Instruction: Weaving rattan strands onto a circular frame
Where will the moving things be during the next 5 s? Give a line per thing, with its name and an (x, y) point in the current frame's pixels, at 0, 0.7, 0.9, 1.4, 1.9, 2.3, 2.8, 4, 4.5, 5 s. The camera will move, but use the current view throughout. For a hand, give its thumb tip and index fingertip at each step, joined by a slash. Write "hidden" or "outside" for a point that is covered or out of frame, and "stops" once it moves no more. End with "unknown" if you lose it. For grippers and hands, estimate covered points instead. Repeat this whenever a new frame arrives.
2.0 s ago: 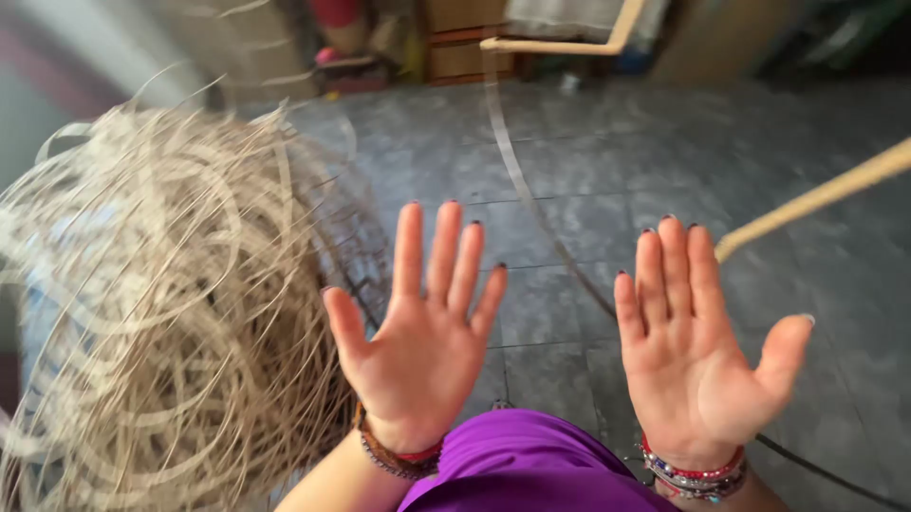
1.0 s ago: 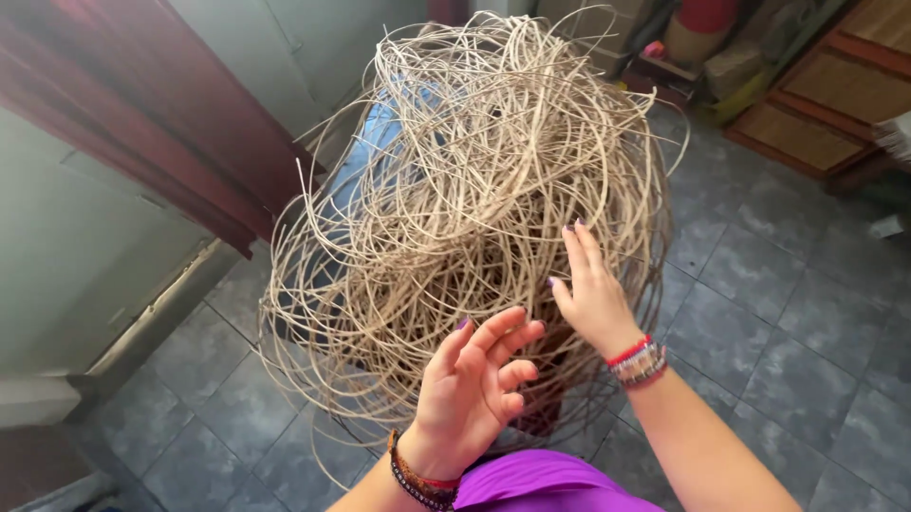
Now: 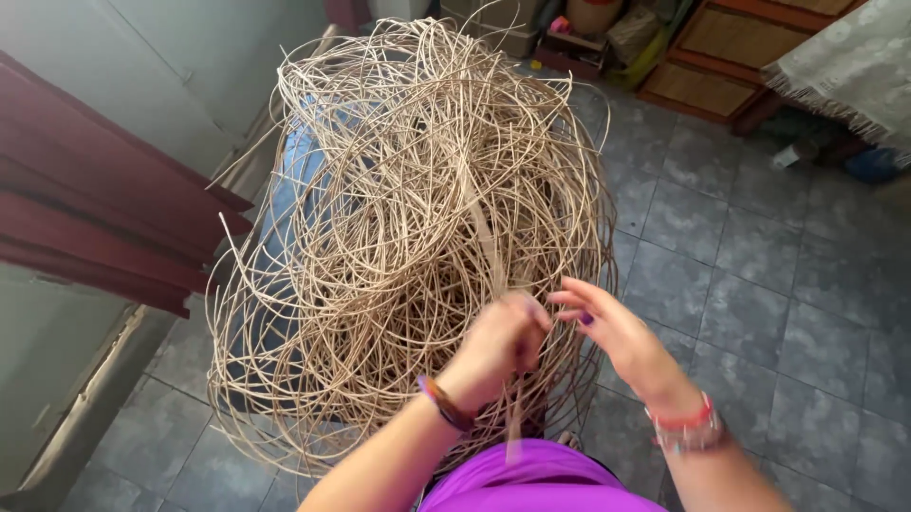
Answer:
rattan strand: (501, 292) (631, 333) (589, 390) (638, 331) (570, 338) (564, 378) (567, 367) (704, 425) outside outside
left hand: (525, 303)/(544, 322) (415, 240)/(434, 238) (494, 275)/(507, 285) (519, 334)/(524, 277) (583, 340)/(594, 355) (434, 247)/(448, 254) (505, 305)/(511, 305) (719, 395)/(742, 381) outside outside
right hand: (585, 323)/(565, 283) (641, 326)/(624, 341) (654, 295)/(633, 286) (688, 320)/(670, 331) (563, 335)/(543, 330) (635, 376)/(604, 382) (595, 391)/(560, 394) (710, 492)/(675, 483) outside outside

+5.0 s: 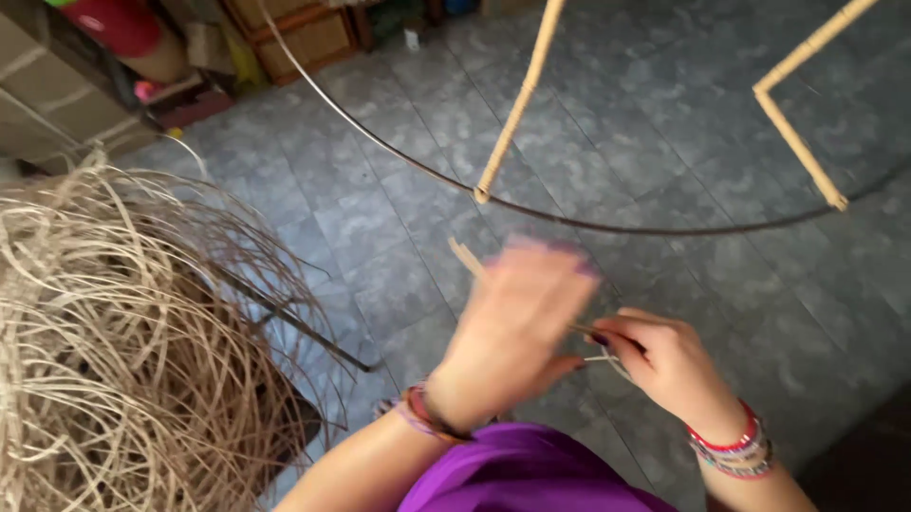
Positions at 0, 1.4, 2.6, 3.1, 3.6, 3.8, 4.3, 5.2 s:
rattan strand: (581, 329) (607, 303) (621, 293) (584, 271) (591, 292) (533, 213) (488, 200) (495, 298)
left hand: (573, 361)/(591, 279) (559, 307)/(576, 291) (587, 305)/(579, 304) (532, 268)/(522, 273) (560, 295)/(561, 251) (532, 381)/(541, 364) (588, 252)/(579, 254) (612, 254)/(618, 217)
right hand: (606, 334)/(594, 330) (646, 318)/(646, 311) (663, 292)/(652, 301) (655, 292)/(638, 293) (662, 279)/(637, 274) (692, 225)/(676, 194) (633, 251)/(657, 199) (650, 299)/(636, 295)

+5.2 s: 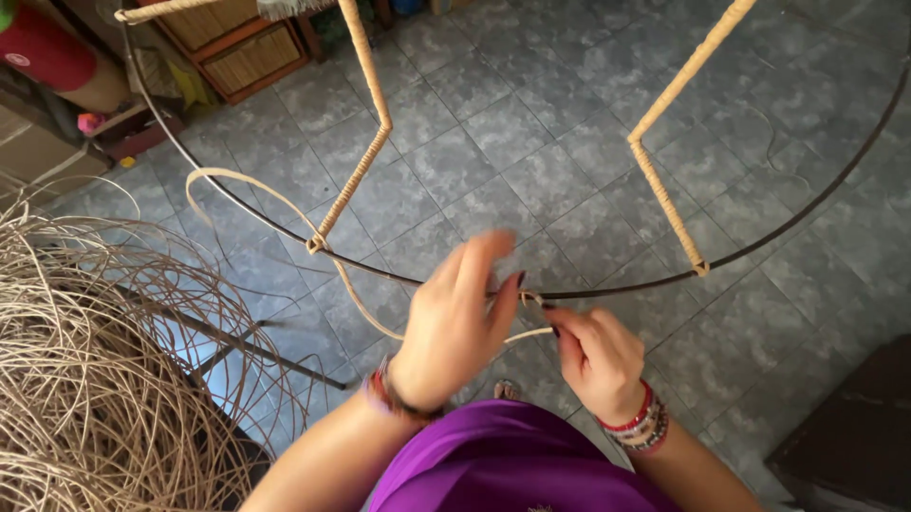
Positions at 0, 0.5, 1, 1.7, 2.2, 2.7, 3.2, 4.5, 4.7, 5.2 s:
rattan strand: (399, 336) (471, 265) (512, 272) (533, 266) (550, 269) (553, 278) (545, 276) (460, 161) (468, 158) (417, 278)
left hand: (510, 282)/(507, 246) (529, 338)/(533, 326) (523, 353)/(535, 325) (597, 307)/(589, 280) (589, 305)/(581, 334) (571, 338)/(571, 334) (509, 342)/(494, 351) (474, 210)/(474, 253) (479, 196)/(478, 238) (519, 355)/(531, 349)
right hand: (562, 319)/(548, 316) (558, 318)/(544, 323) (558, 305)/(555, 301) (579, 291)/(571, 281) (587, 291)/(587, 285) (585, 293)/(586, 289) (584, 289)/(583, 286) (555, 313)/(541, 331) (563, 317)/(547, 336) (549, 332)/(532, 333)

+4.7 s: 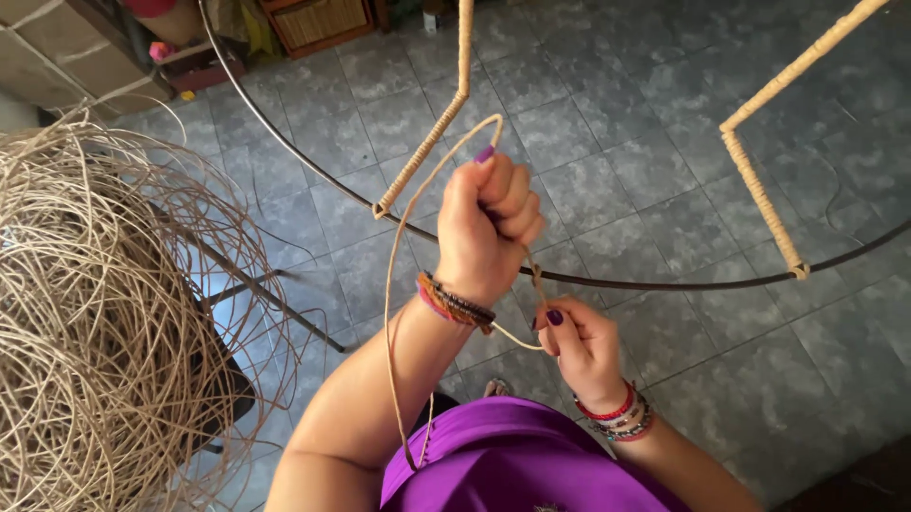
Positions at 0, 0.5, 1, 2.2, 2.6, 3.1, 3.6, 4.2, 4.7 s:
rattan strand: (498, 135) (423, 244) (442, 264) (443, 232) (442, 233) (178, 91) stops
rattan strand: hidden hidden hidden hidden hidden hidden hidden (2, 351) (24, 383)
circular metal frame with wrapped spokes: (576, 220) (576, 220) (548, 221) (538, 212) (502, 204) (364, 172) hidden hidden hidden
left hand: (491, 160)/(483, 204) (496, 324)/(511, 325) (467, 320)/(464, 352) (442, 237)/(455, 244) (437, 253)/(441, 242) (258, 299)/(255, 276) (23, 398)/(10, 374) (9, 375)/(16, 378) (43, 423)/(45, 408)
right hand: (557, 309)/(537, 326) (541, 322)/(524, 321) (530, 285)/(526, 275) (573, 272)/(592, 276) (573, 265)/(586, 270) (520, 266)/(509, 251) (92, 372)/(45, 360) (72, 366)/(37, 355) (71, 357)/(62, 332)

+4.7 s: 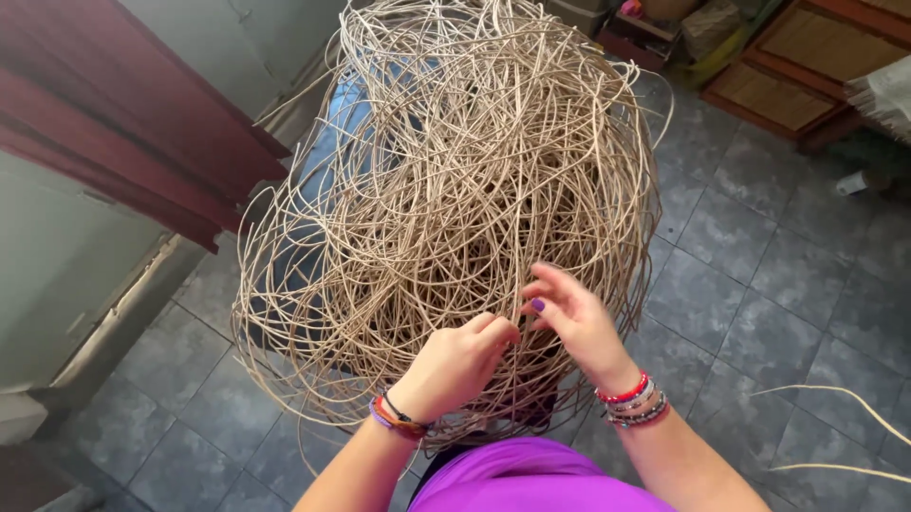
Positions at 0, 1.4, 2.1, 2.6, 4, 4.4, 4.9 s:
rattan strand: (515, 306) (694, 432) (755, 466) (747, 395) (696, 343) (674, 337) (658, 295)
left hand: (500, 346)/(512, 340) outside (772, 509)/outside (731, 357)/(750, 377) (565, 290)/(590, 264) (549, 270)/(577, 243) (638, 318)/(647, 305)
right hand: (534, 304)/(532, 267) (744, 467)/(730, 476) outside/(772, 479) (774, 464)/(756, 452) (716, 413)/(699, 396) (697, 390)/(675, 385) (674, 303)/(651, 297)

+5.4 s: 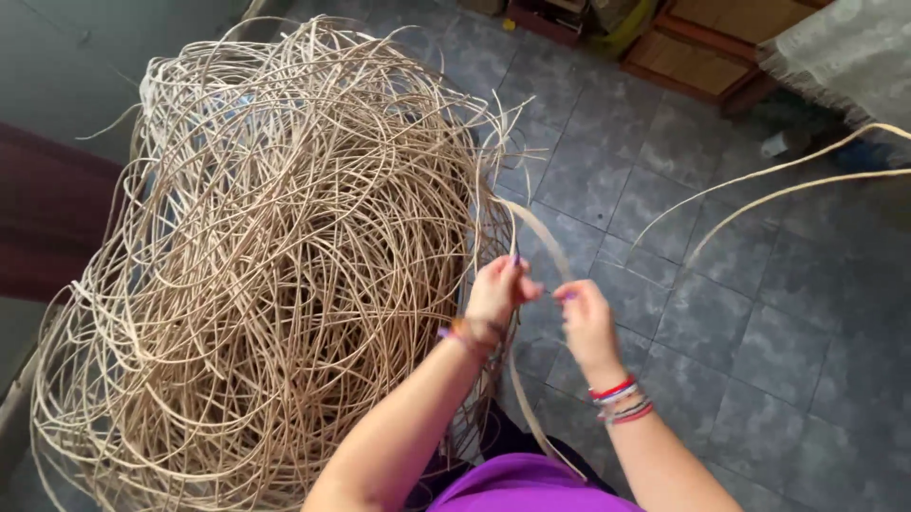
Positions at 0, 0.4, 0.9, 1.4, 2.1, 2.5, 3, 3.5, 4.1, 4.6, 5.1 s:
rattan strand: (524, 249) (522, 227) (576, 309) (533, 318) (523, 251) (565, 313) (533, 230) (574, 296) (539, 260) (577, 306) (541, 265)
left hand: (519, 261)/(527, 264) (507, 281)/(501, 267) (472, 270)/(470, 226) (500, 262)/(520, 268) (480, 283)/(480, 240) (475, 270)/(470, 233) (481, 282)/(492, 245) (494, 234)/(499, 226) (496, 247)/(505, 213) (522, 275)/(552, 253) (519, 256)/(519, 254)
right hand: (570, 301)/(556, 295) (510, 219)/(497, 226) (605, 341)/(599, 358) (553, 343)/(546, 364) (522, 253)/(514, 262) (600, 339)/(592, 355) (541, 249)/(533, 266) (601, 333)/(600, 353) (548, 273)/(547, 291) (593, 333)/(583, 360) (548, 295)/(548, 321)

